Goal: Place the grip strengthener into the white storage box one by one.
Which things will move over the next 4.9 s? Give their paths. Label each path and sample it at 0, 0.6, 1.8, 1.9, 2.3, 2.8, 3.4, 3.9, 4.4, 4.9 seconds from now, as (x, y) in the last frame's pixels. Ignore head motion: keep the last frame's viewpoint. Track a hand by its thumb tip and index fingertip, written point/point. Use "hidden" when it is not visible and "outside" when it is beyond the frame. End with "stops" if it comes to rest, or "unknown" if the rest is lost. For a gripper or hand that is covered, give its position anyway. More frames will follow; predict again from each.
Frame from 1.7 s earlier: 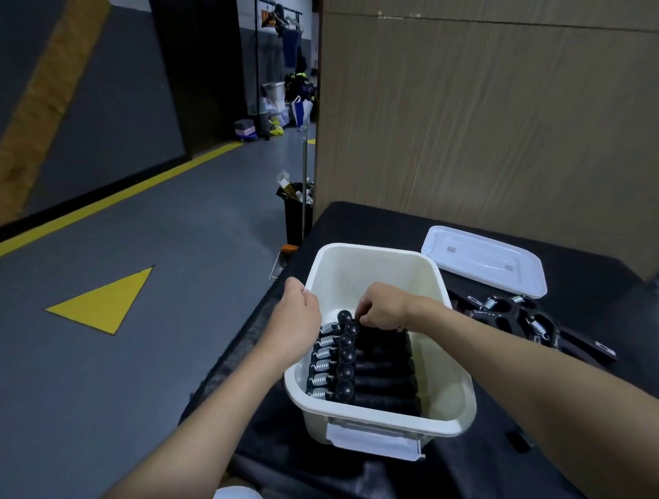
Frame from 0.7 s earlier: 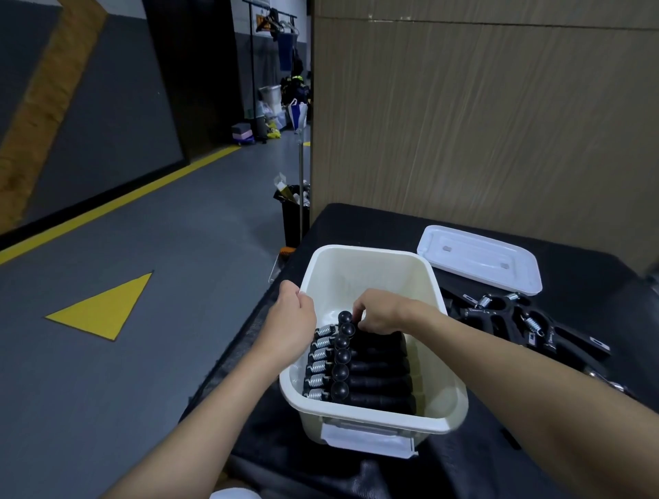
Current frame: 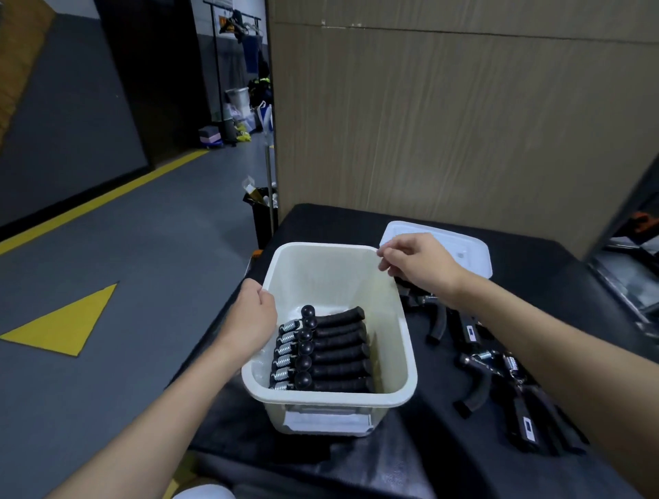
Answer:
black grip strengthener: (432, 311) (447, 308) (406, 218) (371, 232) (318, 279) (318, 304) (328, 312) stops
right hand: (388, 251)/(378, 259) (426, 325)/(444, 323) (427, 213)/(420, 242) (396, 215)/(391, 240) (337, 252)/(349, 270) (330, 284)/(334, 297) (335, 301)/(320, 313) (331, 305)/(318, 318) (342, 284)/(324, 288) (447, 291)/(436, 298)

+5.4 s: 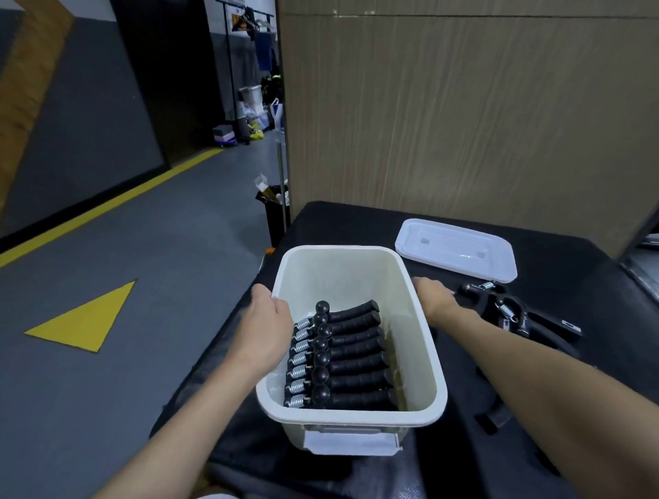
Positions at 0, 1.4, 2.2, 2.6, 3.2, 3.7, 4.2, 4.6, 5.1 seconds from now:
white storage box: (350, 344) (348, 345) (350, 345) (351, 345) (350, 345) (348, 344) (358, 342) (379, 340) (380, 344)
black grip strengthener: (430, 314) (368, 244) (324, 301) (334, 305) (336, 306) (360, 307) stops
black grip strengthener: (510, 406) (510, 406) (510, 406) (510, 406) (510, 406) (510, 406) (510, 406) (522, 404) (531, 388)
left hand: (270, 296)/(272, 309) (269, 296)/(273, 309) (270, 296)/(272, 308) (270, 296)/(272, 309) (269, 296)/(271, 309) (271, 296)/(275, 311) (283, 299)/(285, 311) (303, 296)/(307, 306) (305, 298)/(318, 312)
right hand: (405, 299)/(407, 301) (382, 233)/(377, 224) (327, 294)/(324, 290) (342, 295)/(327, 303) (349, 298)/(333, 309) (345, 284)/(330, 287) (483, 315)/(469, 318) (492, 385)/(499, 369) (500, 383)/(527, 364)

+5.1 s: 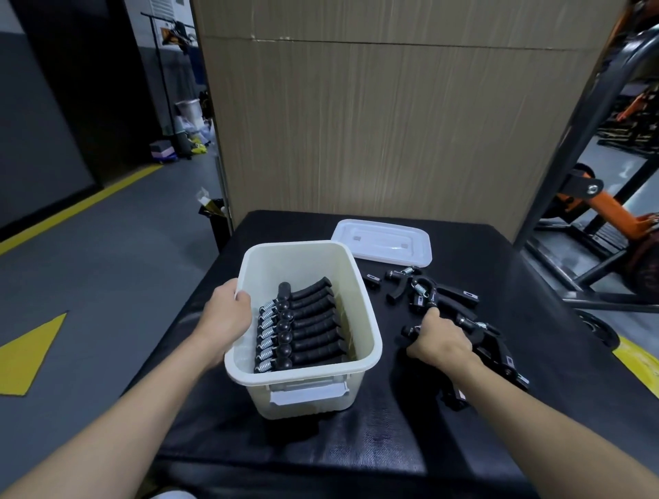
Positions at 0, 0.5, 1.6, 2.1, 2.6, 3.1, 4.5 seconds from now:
black grip strengthener: (432, 345) (392, 267) (277, 262) (270, 277) (273, 294) stops
left hand: (236, 294)/(246, 303) (233, 304)/(247, 310) (258, 335)/(244, 281) (234, 337)/(245, 281) (242, 344)/(241, 300) (239, 349)/(236, 301) (247, 297)/(251, 281)
right hand: (412, 346)/(431, 328) (383, 256)/(394, 250) (282, 258)/(282, 256) (277, 269)/(280, 270) (282, 280)/(279, 286) (283, 283)/(277, 287) (286, 287)/(280, 288)

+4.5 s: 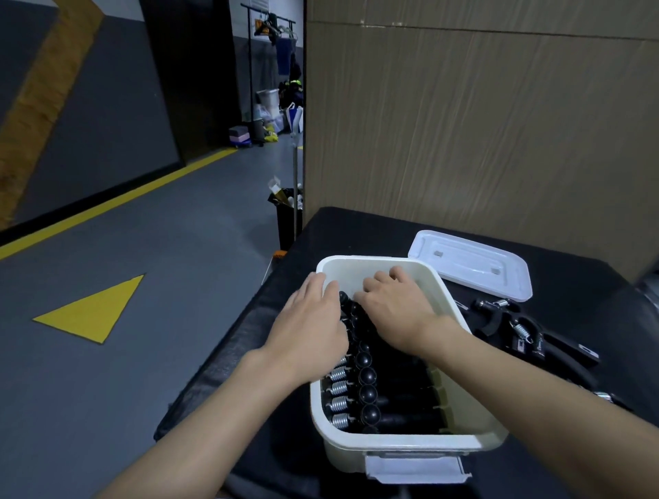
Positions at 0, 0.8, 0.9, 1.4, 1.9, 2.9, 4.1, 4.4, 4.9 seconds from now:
black grip strengthener: (356, 311) (370, 308) (370, 306) (364, 298) (367, 301) (366, 296) (366, 300) (365, 293) (372, 300)
left hand: (333, 310)/(337, 292) (332, 313)/(338, 315) (335, 314)/(338, 317) (334, 318)/(340, 305) (330, 320)/(339, 314) (334, 322)/(362, 295) (332, 322)/(363, 298) (330, 319)/(363, 296) (329, 318)/(361, 277)
right hand: (371, 304)/(362, 302) (377, 301)/(366, 285) (385, 294)/(384, 293) (394, 281)/(392, 279) (413, 297)/(405, 302) (382, 277)/(389, 276) (395, 285)/(397, 283) (392, 279)/(395, 276) (400, 286)/(397, 287)

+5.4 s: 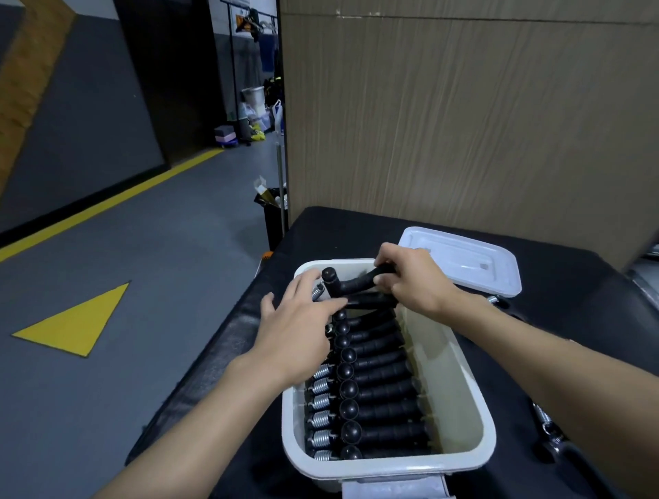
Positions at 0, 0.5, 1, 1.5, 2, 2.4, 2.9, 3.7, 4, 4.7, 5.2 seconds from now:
black grip strengthener: (352, 288) (357, 276) (380, 326) (378, 336) (378, 336) (380, 343) stops
black grip strengthener: hidden hidden (542, 342) (542, 342) (542, 342) (542, 342) (538, 337) (503, 242) (404, 277) (368, 276) (385, 324)
left hand: (310, 330)/(349, 293) (307, 333)/(345, 307) (307, 334)/(344, 308) (305, 335)/(340, 322) (311, 335)/(345, 318) (327, 322)/(347, 308) (323, 323)/(340, 303) (332, 312)/(347, 283) (352, 274)/(358, 257) (351, 252)/(359, 270) (295, 319)/(304, 293)
right hand: (380, 275)/(381, 271) (385, 257)/(393, 255) (418, 310)/(419, 315) (397, 347)/(406, 339) (406, 337)/(411, 345) (471, 294)/(464, 303) (522, 344)/(534, 334) (490, 255)/(513, 234) (423, 252)/(428, 246) (374, 296)/(390, 311) (399, 320)/(424, 337)

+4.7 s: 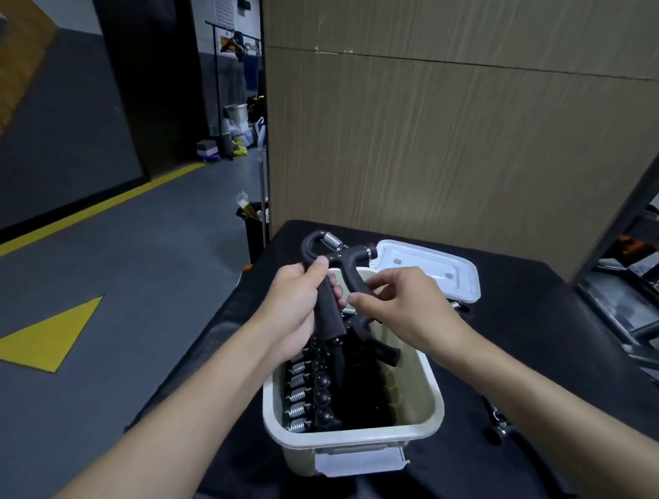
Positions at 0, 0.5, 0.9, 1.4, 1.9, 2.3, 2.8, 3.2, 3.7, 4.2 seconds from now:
black grip strengthener: (338, 278) (354, 322) (351, 328) (350, 326) (354, 327) (354, 327) (354, 327) (354, 327) (354, 327) hidden
black grip strengthener: (540, 400) (540, 400) (540, 400) (540, 400) (540, 400) (540, 400) (547, 413) (498, 383) (494, 352) (332, 289)
left hand: (324, 258)/(331, 274) (274, 319)/(283, 297) (282, 320)/(291, 288) (283, 319)/(294, 290) (281, 320)/(294, 290) (280, 325)/(303, 291) (280, 326)/(301, 294) (279, 326)/(301, 296) (287, 322)/(304, 297) (363, 283)/(362, 312)
right hand: (343, 295)/(357, 308) (366, 318)/(387, 332) (357, 335)/(382, 341) (355, 335)/(377, 335) (404, 316)/(403, 336) (475, 406)/(492, 391) (501, 426)/(494, 425) (468, 391)/(489, 391) (488, 342)/(507, 345) (326, 332)/(342, 324)

